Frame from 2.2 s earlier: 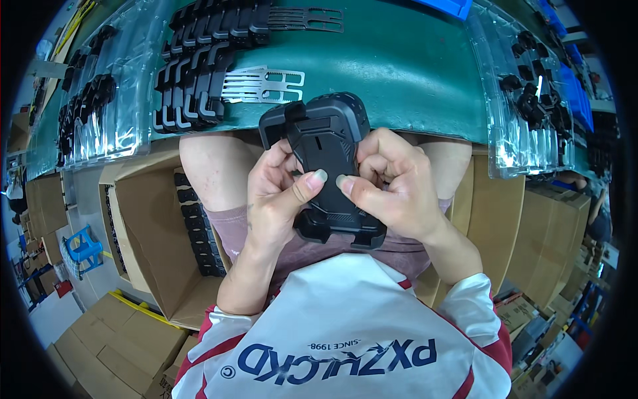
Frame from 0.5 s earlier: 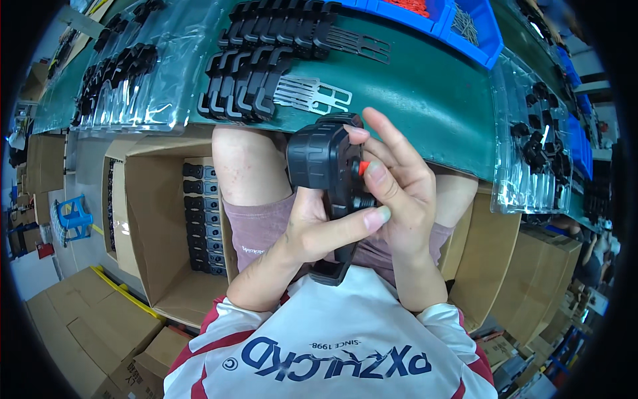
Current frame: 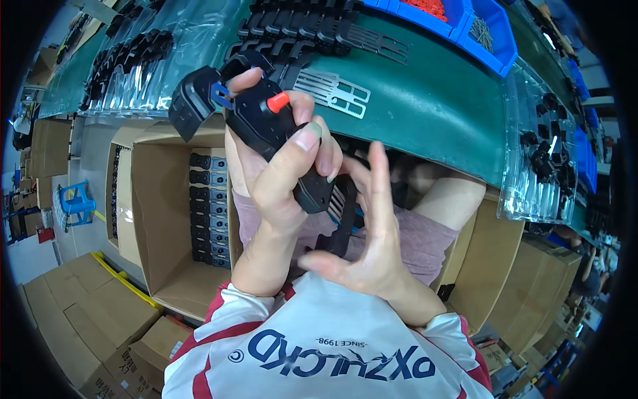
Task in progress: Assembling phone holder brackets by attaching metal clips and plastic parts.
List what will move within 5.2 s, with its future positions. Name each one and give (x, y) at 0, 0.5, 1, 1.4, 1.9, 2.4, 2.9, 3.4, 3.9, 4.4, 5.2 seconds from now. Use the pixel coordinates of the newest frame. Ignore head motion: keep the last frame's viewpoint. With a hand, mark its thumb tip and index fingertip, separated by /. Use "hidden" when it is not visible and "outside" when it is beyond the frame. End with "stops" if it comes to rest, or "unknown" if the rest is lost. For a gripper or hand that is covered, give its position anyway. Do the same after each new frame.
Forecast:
assembled black phone holder with red button: (279, 140) (321, 157) (280, 141) (314, 163) (275, 146) (276, 140) (534, 34) hidden hidden hidden hidden
black plastic holder base plate: hidden hidden hidden hidden hidden hidden hidden hidden (251, 213) (257, 213) (222, 200)
red plastic release button: hidden hidden hidden hidden hidden hidden hidden hidden hidden outside (321, 177)
left hand: (312, 141)/(256, 70) (345, 164)/(288, 77) (304, 148)/(244, 70) (353, 193)/(293, 84) (307, 167)/(247, 73) (306, 164)/(231, 68) (363, 238)/(375, 148) (187, 199)/(185, 180) (243, 214)/(245, 207) (251, 210)/(253, 206) (210, 194)/(238, 173)
right hand: (300, 265)/(368, 148) (431, 264)/(447, 142) (309, 271)/(398, 154) (400, 266)/(440, 146) (314, 289)/(398, 157) (312, 273)/(394, 155) (559, 78)/(541, 56) outside outside outside (325, 189)/(320, 168)

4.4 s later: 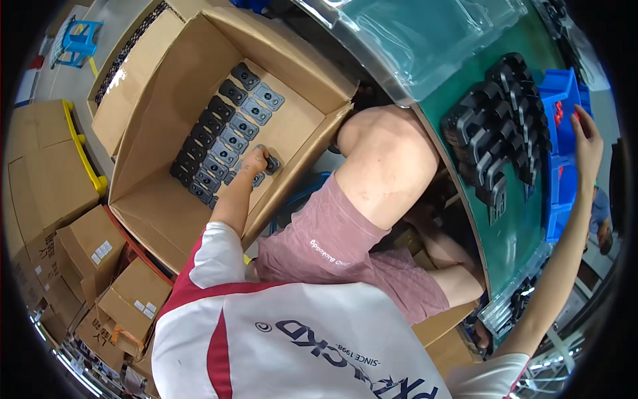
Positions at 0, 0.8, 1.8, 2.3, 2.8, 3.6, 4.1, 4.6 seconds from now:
black plastic holder base plate: (269, 163) (376, 231) (451, 299) (456, 289) (461, 279) (460, 290) (463, 290) (459, 283)
red plastic release button: (576, 116) (455, 259) (469, 299) (464, 281) (473, 269) (473, 281) (476, 281) (472, 274)
black corner clamp with metal strip: hidden hidden hidden (519, 305) (512, 289) (486, 288) (486, 289) (483, 282)
left hand: (265, 156)/(269, 153) (369, 217)/(409, 213) (457, 296)/(469, 267) (457, 293)/(468, 266) (463, 281)/(471, 256) (471, 277)/(468, 263) (475, 281)/(469, 261) (466, 283)/(468, 260)
right hand: (576, 119)/(579, 111) (449, 269)/(462, 254) (469, 302)/(486, 282) (521, 309)/(518, 306) (504, 298)/(518, 292) (496, 299)/(504, 268) (486, 296)/(500, 276) (479, 295)/(501, 261)

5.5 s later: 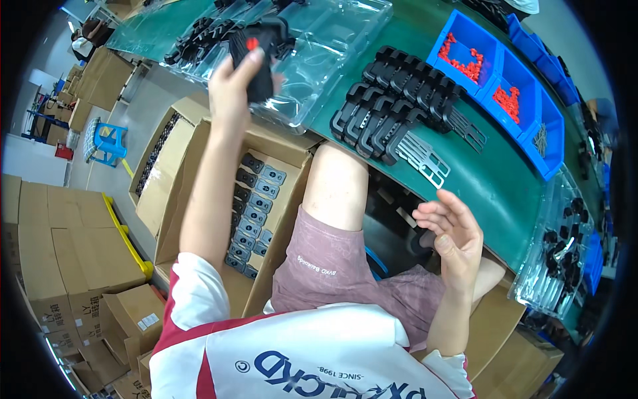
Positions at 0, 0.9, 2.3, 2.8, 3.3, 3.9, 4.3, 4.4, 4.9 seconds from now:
black plastic holder base plate: (253, 62) (418, 214) (424, 257) (407, 251) (354, 215) (404, 205) (433, 214) (434, 214) (438, 220)
red plastic release button: (252, 44) (429, 198) (439, 246) (423, 237) (356, 192) (410, 178) (440, 181) (440, 182) (447, 191)
black corner clamp with metal strip: (273, 32) (464, 202) (461, 260) (445, 250) (383, 174) (438, 161) (468, 167) (469, 168) (476, 177)
black corner clamp with metal strip: hidden (470, 227) (448, 225) (420, 215) (335, 172) (393, 149) (427, 151) (428, 151) (432, 160)
black bottom clamp with slotted metal plate: (411, 149) (411, 149) (411, 149) (411, 149) (409, 150) (468, 233) (423, 236) stops
left hand: (263, 59)/(262, 57) (426, 224)/(429, 209) (423, 263)/(426, 257) (408, 241)/(406, 247) (350, 204)/(356, 210) (397, 189)/(396, 202) (432, 189)/(429, 207) (432, 190)/(429, 208) (426, 233)/(435, 210)
right hand: (431, 240)/(440, 191) (474, 233)/(493, 207) (459, 233)/(458, 209) (432, 220)/(424, 199) (395, 163)/(404, 143) (449, 271)/(467, 264) (425, 279)/(436, 275) stops

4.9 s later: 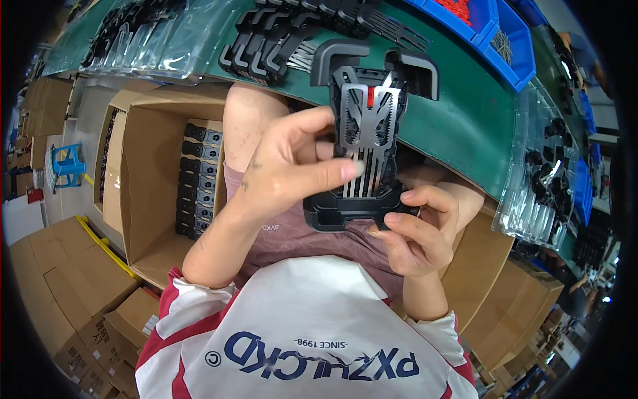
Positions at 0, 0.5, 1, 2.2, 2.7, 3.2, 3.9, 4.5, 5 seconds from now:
black plastic holder base plate: (367, 138) (382, 159) (387, 158) (348, 134) (389, 164) (390, 167) (389, 172) (386, 168) (380, 160)
red plastic release button: (371, 97) (388, 123) (395, 120) (353, 95) (399, 131) (401, 133) (402, 136) (398, 132) hidden
black corner clamp with metal strip: (410, 72) (433, 107) (440, 109) (393, 66) (436, 106) (434, 106) (433, 109) hidden hidden
black corner clamp with metal strip: (338, 60) (356, 88) (360, 81) (323, 59) (378, 90) (383, 93) (388, 97) (379, 95) (385, 105)
black bottom clamp with slotted metal plate: (363, 168) (371, 187) (373, 193) (349, 169) (380, 202) (381, 207) (379, 211) (377, 209) (374, 204)
small red gear: hidden hidden hidden (467, 73) (380, 161) (376, 168) (376, 173) (373, 168) (373, 167)
left hand: (351, 159)/(360, 125) (357, 202)/(375, 144) (359, 196)/(332, 63) (326, 168)/(284, 62) (356, 199)/(325, 81) (360, 200)/(324, 81) (358, 201)/(323, 83) (357, 198)/(323, 84) (355, 194)/(324, 85)
right hand: (371, 226)/(383, 214) (400, 193)/(424, 125) (382, 172)/(407, 100) (472, 72)/(457, 55) (391, 167)/(393, 153) (382, 178)/(386, 162) (381, 173)/(386, 163) (376, 170)/(389, 162) (370, 173)/(390, 164)

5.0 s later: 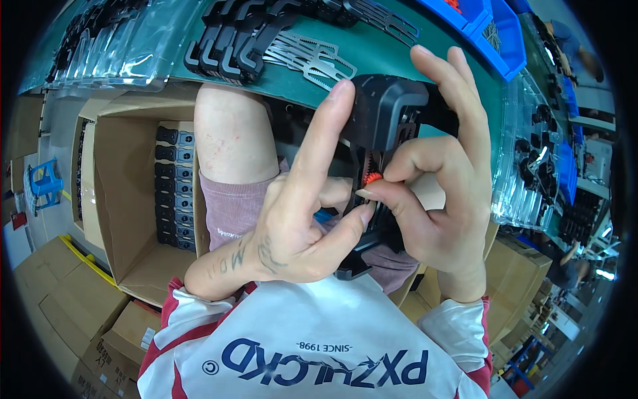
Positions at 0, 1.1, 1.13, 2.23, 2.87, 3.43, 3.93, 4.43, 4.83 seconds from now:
black plastic holder base plate: (379, 170) (348, 195) (348, 194) (373, 176) (377, 191) (373, 193) (375, 201) (343, 186) (329, 192)
red plastic release button: hidden (356, 160) (357, 159) (382, 137) (387, 154) (382, 156) (384, 163) (344, 141) (330, 151)
black corner clamp with metal strip: hidden (413, 137) (413, 136) (432, 110) (438, 130) (429, 135) (431, 145) (387, 117) (373, 125)
black corner clamp with metal strip: (384, 106) (316, 127) (316, 126) (351, 86) (354, 106) (357, 115) (354, 134) (300, 105) (289, 120)
black bottom clamp with slotted metal plate: (372, 214) (343, 228) (343, 227) (368, 213) (371, 226) (367, 224) (373, 230) (345, 218) (333, 223)
small red gear: (373, 179) (329, 203) (330, 203) (358, 179) (361, 196) (358, 194) (361, 204) (326, 185) (314, 192)
small red gear: hidden hidden hidden (421, 194) (393, 200) (391, 199) (375, 193) (359, 186) (346, 192)
left hand: (350, 204)/(313, 85) (322, 225)/(263, 95) (322, 224)/(265, 95) (344, 218)/(306, 86) (354, 217)/(302, 89) (342, 225)/(312, 101) (349, 218)/(307, 94) (325, 215)/(263, 90) (310, 216)/(250, 101)
right hand: (368, 184)/(392, 175) outside outside (403, 203)/(422, 173) (386, 217)/(401, 186) (383, 207)/(396, 196) (386, 206)/(405, 209) (506, 47)/(502, 39) (487, 24)/(487, 25)

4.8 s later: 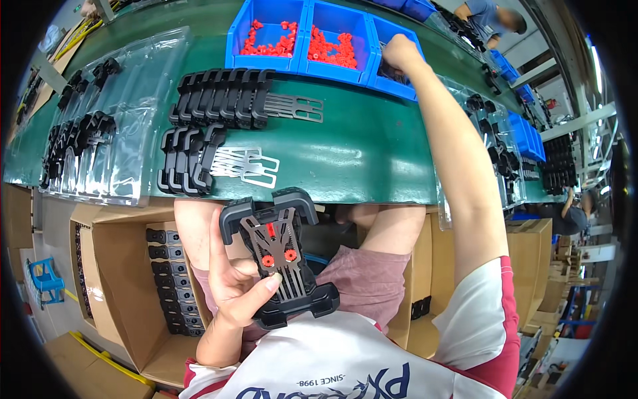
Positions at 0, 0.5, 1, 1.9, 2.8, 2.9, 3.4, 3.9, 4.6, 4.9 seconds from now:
black plastic holder base plate: (279, 258) (273, 254) (271, 241) (291, 231) (289, 230) (290, 231) (285, 231) (289, 233) (292, 231) (297, 232)
red plastic release button: (271, 230) (264, 226) (262, 211) (284, 200) (280, 199) (282, 200) (276, 200) (281, 201) (285, 200) (289, 200)
black corner clamp with metal strip: (296, 202) (287, 199) (283, 180) (305, 170) (300, 167) (302, 168) (294, 167) (300, 169) (304, 169) (310, 169)
black corner clamp with metal strip: (237, 217) (231, 212) (226, 196) (258, 179) (255, 181) (258, 182) (244, 178) (251, 178) (258, 180) (261, 181)
black bottom clamp with slotted metal plate: (288, 279) (282, 276) (281, 265) (296, 254) (295, 251) (296, 252) (295, 255) (296, 256) (299, 255) (306, 255)
small red gear: (268, 261) (263, 258) (260, 243) (283, 232) (281, 231) (283, 233) (275, 232) (279, 232) (284, 231) (289, 233)
small red gear: (291, 255) (284, 252) (282, 236) (301, 224) (298, 222) (299, 223) (295, 224) (299, 225) (302, 223) (307, 224)
thin metal coil spring: hidden (390, 47) (396, 89) (310, 251) (299, 252) (298, 250) (295, 257) (296, 257) (300, 252) (307, 255)
thin metal coil spring: hidden hidden (402, 86) (341, 249) (357, 238) (358, 236) (368, 229) (318, 253) (307, 252) (313, 252)
left hand: (271, 278)/(210, 210) (267, 275)/(205, 208) (265, 265)/(203, 197) (285, 255)/(231, 187) (283, 255)/(230, 194) (285, 254)/(228, 194) (277, 257)/(219, 189) (282, 255)/(222, 188) (286, 253)/(229, 190) (290, 255)/(234, 191)
right hand: (390, 54)/(392, 54) (392, 46)/(394, 52) (409, 81)/(399, 77) (304, 259)/(304, 236) (305, 266)/(298, 251) (303, 266)/(296, 250) (353, 237)/(351, 217) (315, 260)/(319, 242) (312, 268)/(306, 246) (326, 267)/(322, 238)

